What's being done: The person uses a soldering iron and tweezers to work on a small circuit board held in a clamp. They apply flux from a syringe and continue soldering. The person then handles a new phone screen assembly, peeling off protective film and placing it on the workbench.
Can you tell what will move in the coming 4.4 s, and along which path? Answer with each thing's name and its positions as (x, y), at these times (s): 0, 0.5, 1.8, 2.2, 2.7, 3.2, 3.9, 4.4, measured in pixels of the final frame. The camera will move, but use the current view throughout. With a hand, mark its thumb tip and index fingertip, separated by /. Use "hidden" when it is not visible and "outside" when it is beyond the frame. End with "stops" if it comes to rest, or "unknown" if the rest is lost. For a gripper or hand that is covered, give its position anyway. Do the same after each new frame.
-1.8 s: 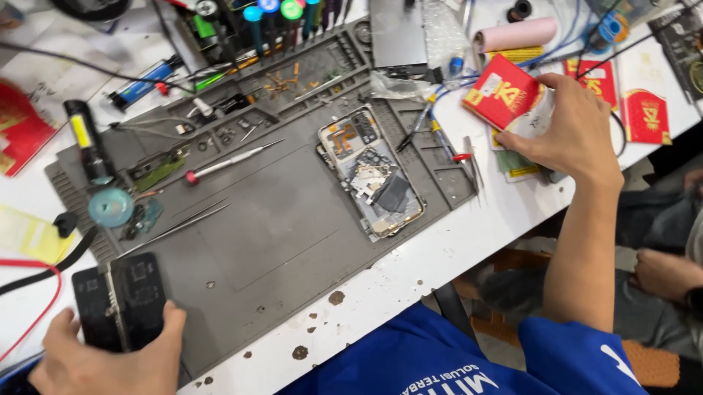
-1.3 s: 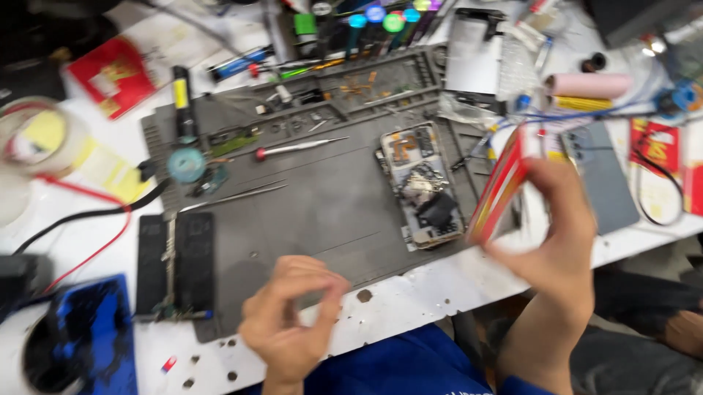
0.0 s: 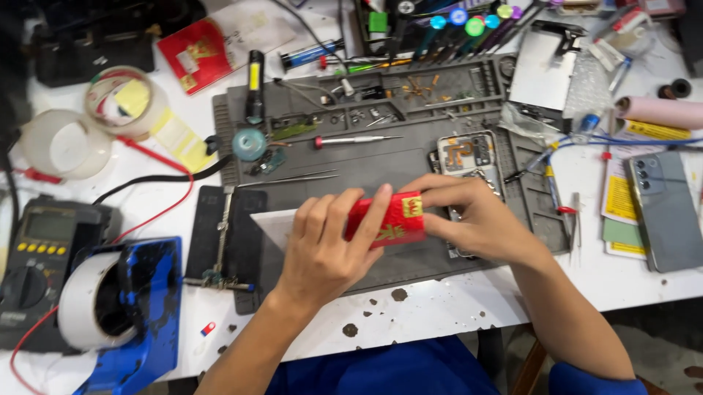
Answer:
red and white packaging sleeve: (357, 223) (356, 214) (376, 228) (346, 269) (361, 249) (357, 242) (327, 211) (337, 186)
phone screen assembly with orange flex cable: hidden (424, 188) (449, 219) (379, 238) (372, 195) (454, 212) (358, 223) (364, 211)
left hand: (379, 222)/(387, 192) (372, 230)/(363, 173) (359, 204)/(344, 182) (279, 173)/(355, 178) (348, 211)/(329, 182) (348, 198)/(354, 191) (340, 193)/(350, 186) (357, 193)/(341, 177)
right hand: (408, 218)/(396, 214) (449, 166)/(442, 181) (482, 275)/(478, 244) (413, 282)/(416, 290) (404, 206)/(407, 185) (473, 154)/(467, 140) (424, 185)/(413, 158) (397, 236)/(382, 237)

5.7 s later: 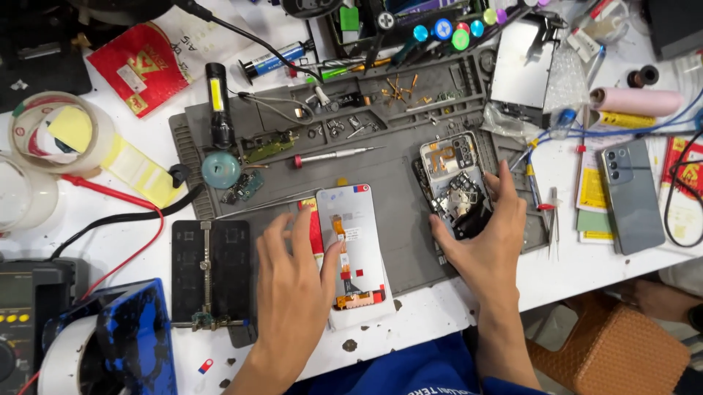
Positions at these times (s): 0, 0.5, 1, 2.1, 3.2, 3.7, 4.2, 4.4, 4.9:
phone screen assembly with orange flex cable: (351, 247) (347, 226) (313, 233) (307, 253) (352, 284) (431, 243) (470, 239) (516, 231) (541, 227)
phone back housing frame: (458, 192) (428, 213) (389, 221) (386, 239) (386, 239) (386, 239) (386, 239) (403, 237) (442, 218)
phone body with battery and mainboard: hidden (458, 193) (458, 193) (470, 225) (283, 299) (314, 284) (327, 295) stops
left hand: (336, 244)/(308, 214) (382, 244)/(307, 213) (350, 246)/(282, 222) (343, 258)/(264, 250) (331, 331)/(289, 279) (304, 345)/(357, 291) (332, 263)/(405, 219) (357, 252)/(417, 217) (398, 234)/(438, 196)
right hand: (437, 216)/(504, 163) (409, 246)/(468, 192) (368, 256)/(410, 201) (438, 239)/(493, 183) (385, 305)/(380, 259) (453, 273)/(445, 232) (496, 270)/(492, 229) (526, 268)/(529, 226) (554, 263)/(555, 222)

